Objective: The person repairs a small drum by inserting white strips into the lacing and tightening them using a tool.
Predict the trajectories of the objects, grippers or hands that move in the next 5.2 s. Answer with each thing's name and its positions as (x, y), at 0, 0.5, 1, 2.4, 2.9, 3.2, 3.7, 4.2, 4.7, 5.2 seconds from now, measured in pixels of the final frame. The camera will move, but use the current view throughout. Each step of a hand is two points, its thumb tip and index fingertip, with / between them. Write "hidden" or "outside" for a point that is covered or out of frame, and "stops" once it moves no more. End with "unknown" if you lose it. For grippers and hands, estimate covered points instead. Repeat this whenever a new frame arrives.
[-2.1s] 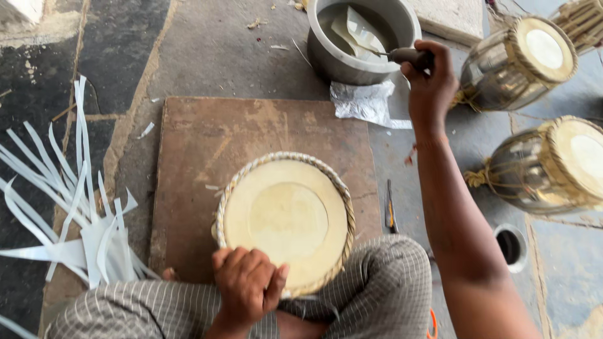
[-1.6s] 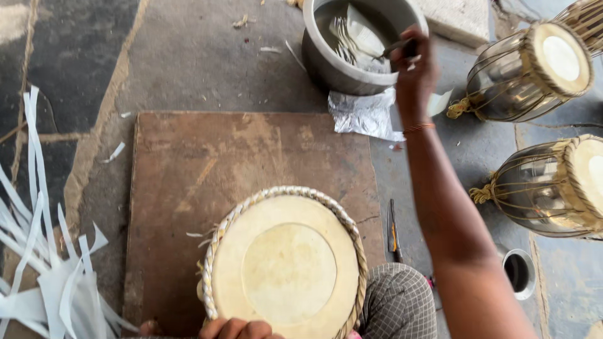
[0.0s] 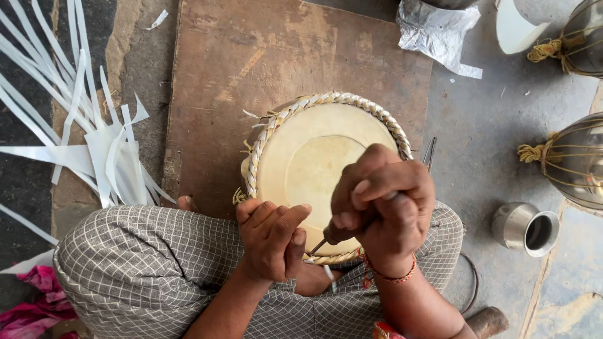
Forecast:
small drum with braided rim: (327, 177) (328, 177) (328, 190) (328, 190) (328, 190) (328, 190) (328, 190) (329, 185) (331, 191) (332, 193)
wooden-handled awl: (341, 226) (328, 256) (344, 251) (344, 251) (344, 251) (344, 251) (344, 251) (340, 235) outside (339, 319)
white lacing strip: hidden (307, 266) (307, 266) (295, 273) (296, 268) (295, 268) (300, 270) (305, 277) (311, 284) (318, 294)
white lacing strip: (330, 277) (330, 277) (330, 277) (335, 273) (336, 270) (315, 281) (327, 283) (339, 285) (352, 287) (352, 287)
left hand: (302, 228)/(308, 204) (303, 236)/(307, 215) (306, 261)/(306, 247) (308, 294)/(310, 281) (298, 269)/(299, 265) (301, 269)/(302, 268) (304, 268)/(300, 261) (319, 282)/(334, 271) (321, 276)/(333, 272) (312, 278)/(322, 265)
right hand: (401, 198)/(371, 213) (359, 224)/(334, 229) (378, 267)/(373, 244) (313, 313)/(316, 307) (329, 304)/(331, 295) (323, 294)/(322, 278) (354, 280)/(372, 256) (343, 249)/(341, 207) outside/(528, 265) (342, 295)/(348, 279)

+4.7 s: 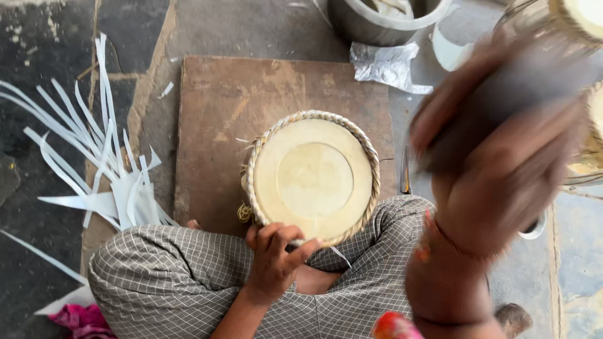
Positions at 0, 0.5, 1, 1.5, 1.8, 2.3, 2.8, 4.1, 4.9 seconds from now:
small drum with braided rim: (313, 177) (314, 179) (316, 178) (311, 177) (307, 173) (313, 174) (309, 179) (307, 175) (323, 187)
wooden-handled awl: (490, 122) (334, 293) (334, 293) (334, 293) (334, 293) (334, 293) (389, 269) (315, 210) (325, 219)
white lacing strip: (305, 263) (310, 264) (315, 258) (325, 238) (332, 226) (347, 201) stops
white lacing strip: (340, 257) (340, 257) (340, 257) (347, 262) (335, 252) (322, 240) (336, 266) (336, 266) (303, 269)
left hand: (312, 252)/(320, 244) (304, 253)/(309, 235) (305, 253)/(310, 236) (305, 248)/(307, 240) (305, 246)/(302, 237) (309, 249)/(304, 230) (318, 232)/(310, 230) (305, 224)/(300, 208) (298, 254)/(279, 238)
right hand: (452, 218)/(428, 165) (329, 260)/(333, 245) (335, 232)/(333, 225) (315, 233)/(317, 225) (332, 212)/(344, 212) (332, 301)/(328, 285) (373, 296)/(367, 248) (317, 198)/(316, 210) (302, 303)/(296, 290)

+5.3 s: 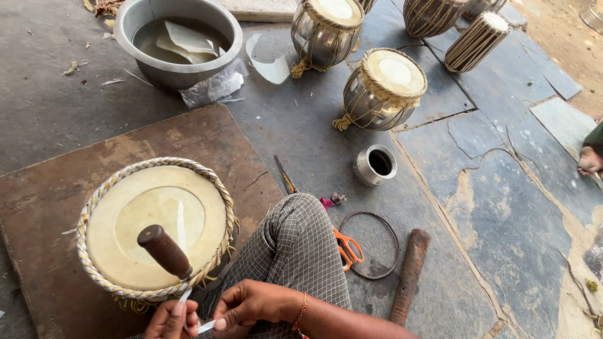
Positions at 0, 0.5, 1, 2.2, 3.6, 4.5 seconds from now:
small drum with braided rim: (155, 228) (155, 228) (155, 228) (169, 229) (152, 246) (156, 242)
wooden-handled awl: (166, 252) (166, 252) (166, 252) (181, 252) (237, 338) hidden
white lacing strip: (203, 326) (204, 324) (204, 316) (212, 303) (212, 303) (251, 274)
left hand: (180, 306)/(191, 306) (222, 327)/(216, 307) (201, 306)/(204, 299) (207, 297)/(197, 295) (206, 290)/(197, 284) (218, 290)/(198, 285)
right hand: (218, 326)/(221, 326) (221, 327)/(210, 319) outside/(214, 332) (151, 246)/(140, 225) (236, 335)/(225, 317) (201, 271)/(205, 268)

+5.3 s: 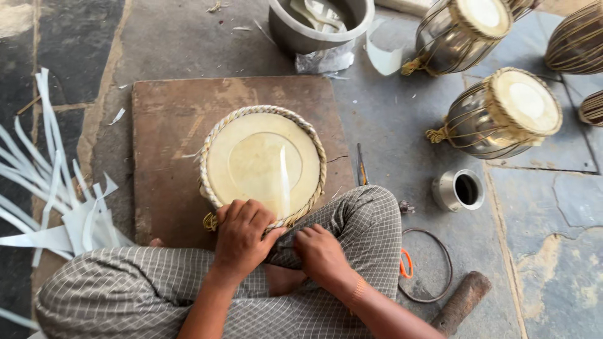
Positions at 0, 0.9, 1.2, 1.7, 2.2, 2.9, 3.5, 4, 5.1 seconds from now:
wooden-handled awl: hidden hidden hidden (343, 257) (366, 179) (308, 160) (350, 204) (355, 220) (321, 266)
white lacing strip: (287, 246) hidden hidden hidden hidden hidden hidden hidden (282, 188)
left hand: (282, 230)/(271, 220) (271, 229)/(268, 220) (315, 259)/(312, 247) (325, 264)/(321, 252) (287, 235)/(280, 220) (291, 232)/(283, 222) (292, 236)/(285, 224) (291, 235)/(284, 225) (288, 225)/(282, 219)
right hand: (298, 249)/(300, 243) (325, 262)/(318, 247) (331, 256)/(321, 244) (346, 259)/(328, 246) (392, 167)/(391, 142) (317, 144)/(327, 130) (348, 216)/(334, 205) (355, 233)/(335, 216) (322, 269)/(317, 247)

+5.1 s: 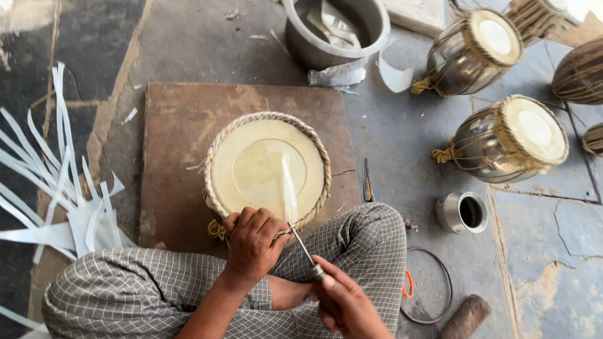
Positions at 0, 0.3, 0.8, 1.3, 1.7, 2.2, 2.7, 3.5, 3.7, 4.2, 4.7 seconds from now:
wooden-handled awl: (322, 281) (311, 276) (304, 279) (305, 281) (306, 282) (308, 285) (304, 278) (304, 277) (305, 277) (304, 275) (336, 279)
white lacing strip: (286, 202) (286, 202) (273, 197) (301, 251) (289, 248) (289, 235) (288, 219) (292, 217) (295, 216) (296, 215) (301, 235)
left hand: (292, 237)/(286, 230) (289, 231)/(286, 225) (284, 213)/(274, 211) (288, 248)/(283, 236) (291, 263)/(292, 258) (279, 228)/(267, 231) (281, 223)/(273, 223) (283, 222)/(274, 221) (288, 223)/(278, 222) (289, 222)/(279, 224) (285, 234)/(278, 230)
right hand: (323, 284)/(319, 261) (317, 278)/(308, 261) (309, 275)/(306, 260) (304, 265)/(295, 268) (306, 277)/(295, 252) (303, 282)/(309, 244) (298, 284)/(292, 261) (298, 282)/(290, 263) (298, 281)/(290, 263) (297, 280)/(290, 260) (335, 293)/(323, 265)

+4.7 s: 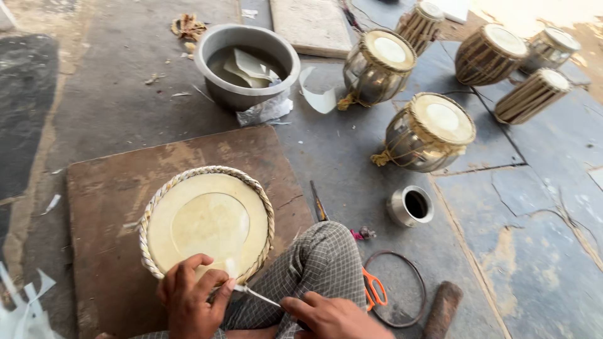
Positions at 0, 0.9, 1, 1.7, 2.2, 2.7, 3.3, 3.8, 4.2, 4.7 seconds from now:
small drum with braided rim: (206, 229) (220, 223) (216, 229) (209, 221) (218, 206) (216, 213) stops
wooden-handled awl: (294, 313) hidden hidden hidden hidden hidden (291, 202) (256, 201) (272, 199) (242, 198)
white lacing strip: (236, 282) (229, 287) (230, 302) (223, 295) (240, 279) stops
left hand: (233, 283)/(225, 280) (229, 279)/(225, 277) (223, 281)/(220, 277) (225, 260)/(216, 262) (226, 227)/(217, 229) (233, 255)/(224, 256) (243, 281)/(232, 268) (242, 272)/(231, 274) (243, 274)/(232, 269) (245, 272)/(234, 270)
right hand: (295, 328)/(278, 302) (252, 297)/(260, 314) (278, 305)/(284, 330) (249, 304)/(259, 313) (234, 295)/(236, 290) (273, 329)/(268, 321) (307, 181)/(313, 163) (257, 176)/(267, 161) (268, 171)/(279, 157) (233, 172)/(236, 157)

